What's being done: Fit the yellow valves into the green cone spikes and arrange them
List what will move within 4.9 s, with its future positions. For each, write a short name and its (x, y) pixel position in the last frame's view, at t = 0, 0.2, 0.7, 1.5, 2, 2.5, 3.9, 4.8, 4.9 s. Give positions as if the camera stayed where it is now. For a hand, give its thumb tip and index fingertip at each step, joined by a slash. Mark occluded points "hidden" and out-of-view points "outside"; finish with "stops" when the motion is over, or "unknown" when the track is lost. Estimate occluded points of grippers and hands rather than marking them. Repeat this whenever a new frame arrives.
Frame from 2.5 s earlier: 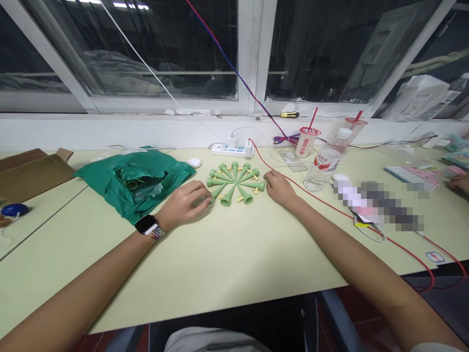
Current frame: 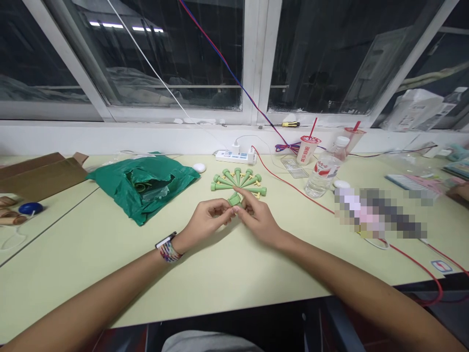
green cone spike: (234, 200) (237, 199) (280, 176) (280, 182) stops
green cone spike: (231, 199) (231, 199) (231, 199) (231, 199) (231, 199) (230, 204) (237, 201) (270, 177) (263, 181)
small yellow valve: (230, 206) (232, 207) (216, 199) (229, 226) (233, 232) stops
small yellow valve: (224, 201) (224, 201) (224, 201) (224, 201) (224, 201) hidden (235, 210) (230, 218) (231, 222)
left hand: (238, 209)/(232, 218) (238, 208)/(235, 215) (218, 196)/(217, 205) (231, 228)/(232, 228) (232, 226)/(233, 225) (230, 211)/(235, 202) (238, 211)/(237, 214) (231, 215)/(230, 220) (234, 219)/(233, 224)
right hand: (236, 207)/(231, 194) (237, 205)/(231, 197) (277, 178)/(277, 169) (281, 186)/(282, 176) (280, 184)/(284, 176) (277, 177)/(279, 169) (237, 210)/(233, 194) (266, 179)/(266, 172) (262, 184)/(261, 177)

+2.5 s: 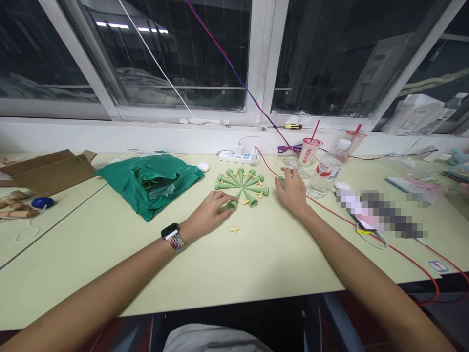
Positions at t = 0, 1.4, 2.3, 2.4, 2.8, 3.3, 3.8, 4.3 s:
green cone spike: (234, 202) (242, 199) (274, 176) (267, 180) (275, 179) (289, 180) (289, 182) (289, 186)
small yellow valve: hidden (239, 208) (234, 215) (235, 220) (237, 223) stops
left hand: (234, 209)/(238, 201) (242, 209)/(240, 212) (235, 213)/(234, 218) (237, 217)/(237, 222) (239, 221)/(238, 224) (238, 221)/(238, 225) (236, 218)/(238, 223) (234, 217)/(236, 222)
right hand: (279, 177)/(282, 169) (241, 208)/(237, 192) (269, 179)/(270, 173) (265, 183)/(264, 177) (272, 181)/(272, 171) (288, 182)/(291, 176) (282, 180)/(279, 174) (256, 209)/(241, 206)

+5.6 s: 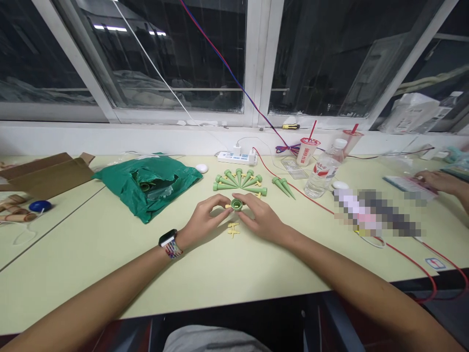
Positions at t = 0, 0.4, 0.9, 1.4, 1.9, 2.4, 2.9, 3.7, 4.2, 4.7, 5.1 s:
green cone spike: (237, 204) (241, 201) (290, 168) (292, 178) (293, 181) (295, 185) stops
green cone spike: (258, 190) (258, 190) (258, 190) (258, 190) (258, 190) (257, 189) (258, 190) (238, 208) (237, 204) (238, 202) (238, 200)
small yellow valve: (229, 206) (232, 204) (225, 199) (234, 219) stops
small yellow valve: (259, 195) (259, 195) (259, 195) (259, 195) (259, 195) (259, 195) (259, 195) (230, 209) (230, 209) (233, 209) (231, 203)
left hand: (232, 208)/(233, 206) (234, 207)/(234, 207) (223, 198)/(222, 200) (236, 216)/(236, 219) (234, 216)/(236, 218) (235, 222)/(242, 218) (235, 221)/(241, 219) (230, 212)/(232, 209) (231, 214)/(230, 212) (233, 210)/(230, 213) (230, 213)/(233, 215)
right hand: (239, 213)/(232, 197) (240, 208)/(230, 197) (286, 172)/(290, 161) (291, 180)/(293, 176) (282, 182)/(282, 178) (263, 195)/(257, 187) (264, 195)/(258, 191) (235, 218)/(231, 205) (241, 212)/(231, 199) (242, 209)/(231, 199) (241, 208)/(232, 195)

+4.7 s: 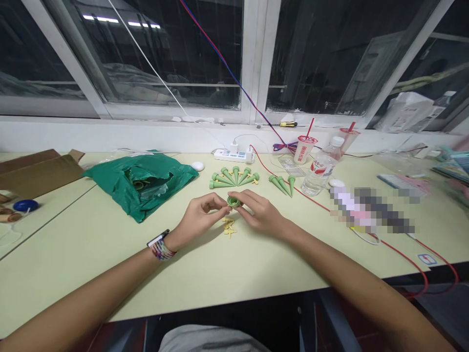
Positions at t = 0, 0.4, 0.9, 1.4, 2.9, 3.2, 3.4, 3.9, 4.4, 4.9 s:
green cone spike: (233, 201) (233, 199) (271, 172) (288, 173) (288, 184) stops
green cone spike: (251, 179) (251, 179) (251, 179) (251, 179) (249, 183) (249, 187) (249, 195) (244, 214) (235, 210) (238, 209)
small yellow valve: (229, 208) (227, 202) (218, 199) (226, 215) hidden hidden hidden hidden hidden hidden
small yellow valve: (256, 182) (256, 182) (256, 182) (256, 182) hidden hidden (250, 201) (232, 213) (224, 211) (229, 208)
left hand: (229, 210)/(225, 212) (226, 213)/(228, 214) (221, 199)/(216, 200) (229, 213)/(228, 215) (237, 234)/(248, 227) (235, 227)/(244, 224) (229, 219)/(235, 219) (232, 220)/(235, 211) (227, 214)/(229, 209) (232, 211)/(230, 209)
right hand: (239, 209)/(226, 198) (237, 208)/(228, 194) (270, 179)/(268, 164) (286, 176)/(289, 171) (254, 192)/(251, 181) (255, 196)/(252, 188) (251, 208)/(248, 196) (241, 219)/(236, 211) (237, 221)/(230, 203) (244, 212)/(229, 203)

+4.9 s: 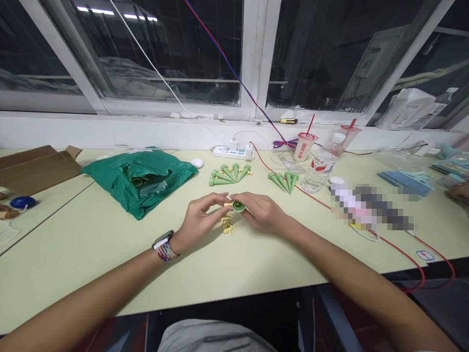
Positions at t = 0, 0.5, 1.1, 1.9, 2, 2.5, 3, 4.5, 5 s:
green cone spike: (238, 205) (238, 200) (269, 171) (283, 171) (282, 172) (283, 175) stops
green cone spike: (245, 171) (245, 171) (245, 171) (245, 171) (245, 171) (245, 171) (242, 173) (225, 190) (227, 193)
small yellow valve: (229, 204) (230, 203) (223, 197) (231, 214) (230, 214) hidden hidden hidden hidden
small yellow valve: (249, 173) (249, 173) (249, 173) (249, 173) (249, 173) (249, 173) hidden (220, 193) (225, 200)
left hand: (232, 207)/(229, 205) (232, 206)/(230, 205) (226, 199)/(223, 200) (231, 209)/(233, 211) (232, 210)/(234, 210) (233, 218)/(237, 221) (232, 218)/(239, 217) (224, 196)/(221, 193) (228, 199)/(226, 201)
right hand: (244, 208)/(229, 199) (242, 205)/(230, 196) (266, 175)/(266, 163) (283, 173)/(285, 167) (283, 174)/(285, 168) (268, 177)/(267, 169) (251, 180)/(242, 170) (230, 195)/(227, 184) (224, 200)/(222, 185)

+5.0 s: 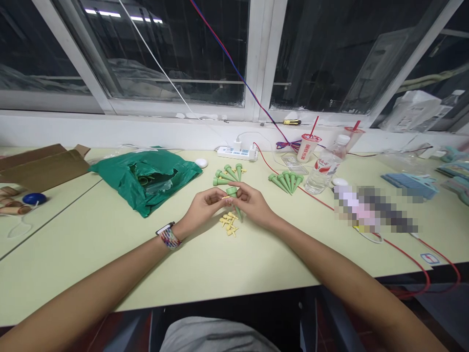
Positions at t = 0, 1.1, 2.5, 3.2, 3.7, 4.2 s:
green cone spike: (232, 193) (283, 176) stops
green cone spike: (239, 171) (239, 171) (238, 171) (244, 167) (231, 188) (235, 193)
small yellow valve: (229, 199) (239, 213) hidden hidden hidden hidden
small yellow valve: (244, 171) (244, 171) hidden hidden (231, 195) (232, 202)
left hand: (232, 199)/(230, 201) (238, 212)/(240, 214) (237, 212)/(241, 214) (236, 211)/(239, 215) (230, 196)/(230, 197) (233, 198)/(232, 201)
right hand: (229, 200)/(226, 185) (281, 180)/(283, 173) (242, 168)/(239, 168) (247, 171)/(247, 162) (238, 193)/(229, 179) (231, 198)/(225, 192)

